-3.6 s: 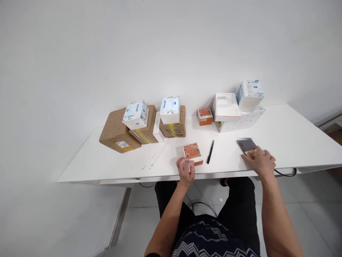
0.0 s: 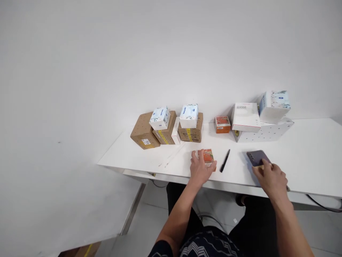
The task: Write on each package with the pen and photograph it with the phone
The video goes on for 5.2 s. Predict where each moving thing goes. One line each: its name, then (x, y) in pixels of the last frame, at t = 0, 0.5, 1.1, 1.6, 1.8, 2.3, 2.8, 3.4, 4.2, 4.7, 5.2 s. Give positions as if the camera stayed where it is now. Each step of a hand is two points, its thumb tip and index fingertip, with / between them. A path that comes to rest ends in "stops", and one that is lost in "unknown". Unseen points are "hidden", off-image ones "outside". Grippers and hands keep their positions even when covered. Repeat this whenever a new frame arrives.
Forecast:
small orange and white box: (207, 158) (195, 155) (176, 148) stops
small orange box with a green floral face: (222, 124) (222, 124) (222, 124) (219, 125) (212, 144) (205, 158) (205, 160) stops
left hand: (214, 162)/(203, 150) (202, 160)/(194, 147) (190, 157)/(187, 153) (199, 165)/(200, 164) (198, 164)/(199, 161) (197, 162)/(200, 158) (198, 168)/(197, 161) (203, 171)/(196, 155) (197, 169)/(191, 159) (200, 172)/(200, 163) (201, 174)/(200, 165)
right hand: (254, 167)/(261, 160) (249, 164)/(253, 158) (220, 141)/(224, 134) (214, 131)/(223, 125) (209, 150)/(217, 142) (211, 163)/(212, 158) (212, 170)/(212, 165) (213, 171)/(211, 165) (212, 168)/(210, 161) (210, 167)/(209, 160) (219, 165)/(218, 162)

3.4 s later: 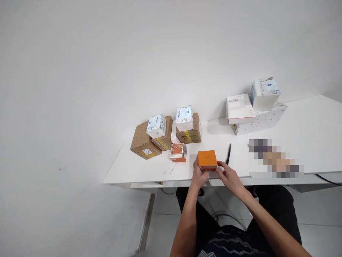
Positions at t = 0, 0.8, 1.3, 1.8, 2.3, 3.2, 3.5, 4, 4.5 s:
black pen: (228, 155) (228, 155) (228, 155) (228, 155) (230, 159) (226, 155) (218, 151) (218, 153) (216, 154)
left hand: (208, 170)/(199, 155) (201, 170)/(194, 161) (205, 172)/(203, 163) (207, 174)/(204, 165) (206, 173)/(202, 165) (209, 170)/(210, 163) stops
right hand: (217, 168)/(215, 163) (216, 165)/(213, 159) (214, 165)/(212, 158) (223, 162)/(221, 158) (234, 160)/(229, 160) (211, 154)/(212, 154) (207, 151)/(209, 157) stops

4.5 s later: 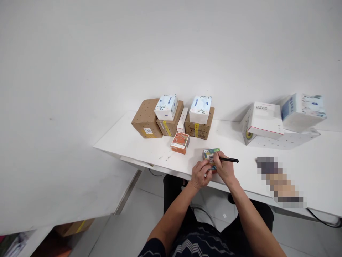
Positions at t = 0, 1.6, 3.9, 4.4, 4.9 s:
smartphone in a gray and tan case: (278, 181) (275, 176) (222, 182) (270, 174) (287, 180)
small orange box with a green floral face: (212, 159) (214, 160) hidden (213, 158) (195, 144)
right hand: (214, 153)/(215, 161) (264, 174)/(276, 171) (226, 172)/(209, 165) (261, 172)/(266, 166) (269, 166)/(277, 165)

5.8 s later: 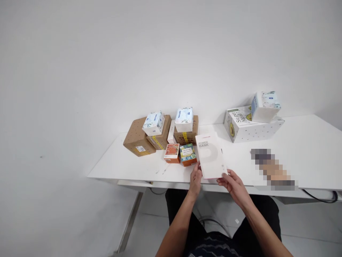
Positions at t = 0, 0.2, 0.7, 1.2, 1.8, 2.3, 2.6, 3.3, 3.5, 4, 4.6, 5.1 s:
black pen: (221, 161) (221, 161) (234, 158) (247, 159) (247, 159) (247, 159) (247, 159) (247, 158) (245, 159) (263, 169) (248, 167) (236, 165)
flat white power bank box: (211, 155) (207, 158) (209, 159) (212, 159) (214, 165) (215, 164) (215, 167) (217, 167) (215, 168) (218, 166) (218, 167) (215, 165)
left hand: (200, 169)/(201, 160) (203, 171)/(200, 161) (204, 171)/(200, 160) (208, 171)/(200, 161) (215, 182)/(218, 173) (209, 179)/(203, 167) (204, 174)/(202, 168) (210, 177)/(204, 168) (208, 176)/(202, 167) (208, 178)/(204, 166) (209, 186)/(217, 180) (216, 175)/(217, 172)
right hand: (223, 174)/(222, 172) (226, 171)/(221, 172) (233, 163)/(232, 161) (225, 166)/(222, 163) (232, 164)/(226, 163) (226, 165)/(226, 162) (225, 167)/(224, 164) (243, 159)/(247, 155) (244, 162)/(241, 155) (257, 168)/(259, 163) (236, 159)/(238, 166) (224, 157)/(225, 165)

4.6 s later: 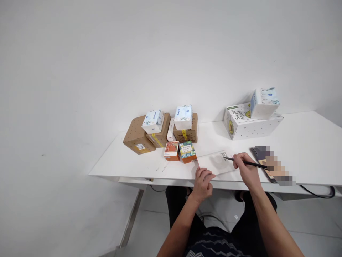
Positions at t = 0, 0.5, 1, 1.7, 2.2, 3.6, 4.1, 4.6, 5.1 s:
smartphone in a gray and tan case: (270, 164) (270, 164) (270, 164) (270, 164) (269, 162) (225, 179) (224, 178) (223, 178) (267, 165)
black pen: (246, 163) (235, 162) (229, 160) (255, 167) (243, 163) stops
flat white power bank box: (216, 163) (213, 160) (212, 159) (216, 159) (221, 158) stops
left hand: (208, 182)/(215, 176) (214, 171)/(216, 169) (213, 171)/(215, 169) (212, 171)/(213, 169) (211, 170)/(212, 168) (210, 171)/(213, 168) (209, 171)/(212, 168) (209, 170)/(212, 169) (215, 171)/(213, 163)
right hand: (234, 155)/(236, 163) (223, 153)/(224, 161) (219, 154)/(223, 162) (244, 155)/(243, 155) (253, 159)/(262, 152) (228, 171)/(215, 169) (227, 170)/(216, 167) (226, 170)/(213, 166) (258, 166)/(265, 159)

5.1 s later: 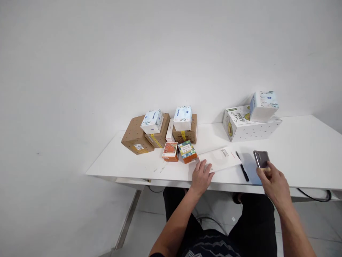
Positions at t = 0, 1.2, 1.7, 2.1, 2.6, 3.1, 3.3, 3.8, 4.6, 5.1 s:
flat white power bank box: (220, 159) (209, 139) (199, 132) stops
white and blue tissue pack: (263, 106) (263, 106) (263, 106) (260, 107) (216, 166) (216, 170) (209, 169) (216, 167) (218, 165) (213, 166)
left hand: (213, 173)/(211, 165) (203, 159)/(206, 155) (200, 164)/(204, 164) (200, 166)/(205, 166) (194, 172)/(197, 166) (200, 177)/(202, 165) (208, 179)/(210, 170) (207, 181)/(204, 171) (196, 173)/(196, 167) (211, 180)/(211, 167)
right hand: (257, 169)/(264, 162) (206, 154)/(211, 144) (229, 126)/(236, 118) (257, 113)/(270, 104) (229, 165)/(228, 159) (230, 176)/(223, 172) (223, 179)/(219, 176) (232, 179)/(225, 175) (238, 176)/(237, 179) (231, 175)/(225, 171)

